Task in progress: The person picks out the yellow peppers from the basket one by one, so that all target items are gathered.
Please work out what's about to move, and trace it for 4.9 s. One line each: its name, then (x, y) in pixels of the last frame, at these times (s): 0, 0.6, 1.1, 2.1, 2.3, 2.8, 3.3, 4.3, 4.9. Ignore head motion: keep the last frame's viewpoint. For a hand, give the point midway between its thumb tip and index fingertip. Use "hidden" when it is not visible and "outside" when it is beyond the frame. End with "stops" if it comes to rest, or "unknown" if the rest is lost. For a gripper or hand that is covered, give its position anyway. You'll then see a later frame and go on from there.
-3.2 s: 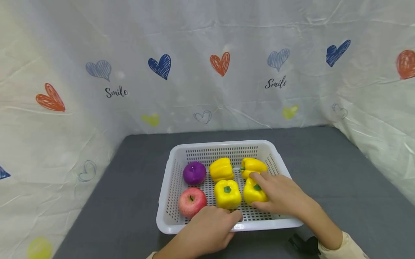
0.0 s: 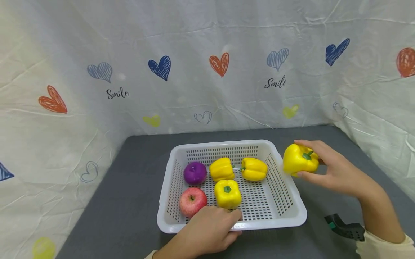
yellow bell pepper: (300, 160) (305, 158) (305, 161) (302, 167) stops
right hand: (296, 160) (300, 158) (300, 160) (297, 166) (297, 166) (294, 163) (261, 176) (243, 202) (238, 197)

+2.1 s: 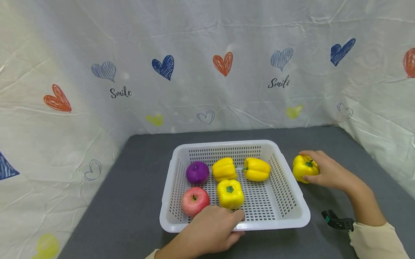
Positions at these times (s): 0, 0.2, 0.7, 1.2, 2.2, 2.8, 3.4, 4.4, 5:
yellow bell pepper: (230, 194) (230, 194) (230, 194) (230, 194) (236, 193) (237, 195) (243, 194) (250, 195) (250, 194)
right hand: (300, 167) (300, 167) (297, 164) (264, 177) (246, 203) (240, 197) (244, 198) stops

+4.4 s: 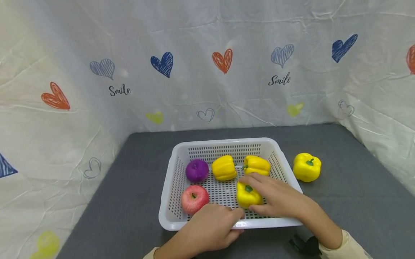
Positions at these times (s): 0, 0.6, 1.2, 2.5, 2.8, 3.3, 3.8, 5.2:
yellow bell pepper: (250, 194) (250, 193) (258, 188) (297, 177) (311, 172) (333, 167) (346, 168) (335, 173)
right hand: (242, 195) (243, 194) (252, 190) (293, 180) (308, 175) (331, 170) (340, 169) (337, 175)

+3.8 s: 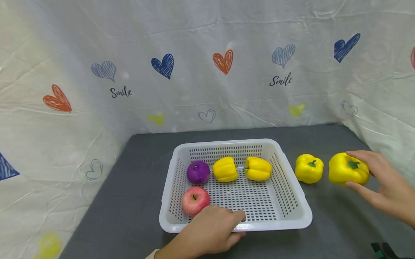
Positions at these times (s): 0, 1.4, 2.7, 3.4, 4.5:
yellow bell pepper: (349, 170) (338, 175) stops
yellow bell pepper: (258, 168) (258, 168) (258, 168) (258, 168) (257, 181)
right hand: (342, 170) (339, 177) (315, 174) (261, 185) (255, 184)

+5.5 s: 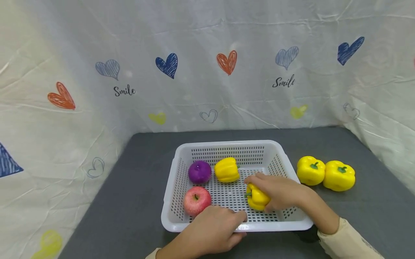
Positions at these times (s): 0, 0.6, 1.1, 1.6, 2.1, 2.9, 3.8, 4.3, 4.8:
yellow bell pepper: (259, 196) (260, 205) (259, 202) (263, 199) (274, 195) (284, 200) (296, 203) (305, 200) (322, 196)
right hand: (253, 198) (250, 207) (250, 205) (253, 202) (265, 198) (273, 201) (286, 206) (297, 203) (314, 199)

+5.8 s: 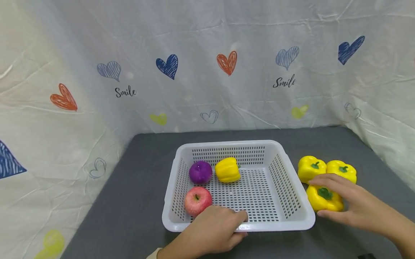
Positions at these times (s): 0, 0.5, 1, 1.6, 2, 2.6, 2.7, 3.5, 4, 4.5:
yellow bell pepper: (325, 198) (321, 201) (318, 200) (316, 199) (316, 198) (313, 197) (313, 197) (313, 197) hidden hidden
right hand: (313, 202) (306, 205) (302, 204) (299, 201) (300, 199) (298, 184) (294, 181) (245, 170) (234, 173) (232, 176)

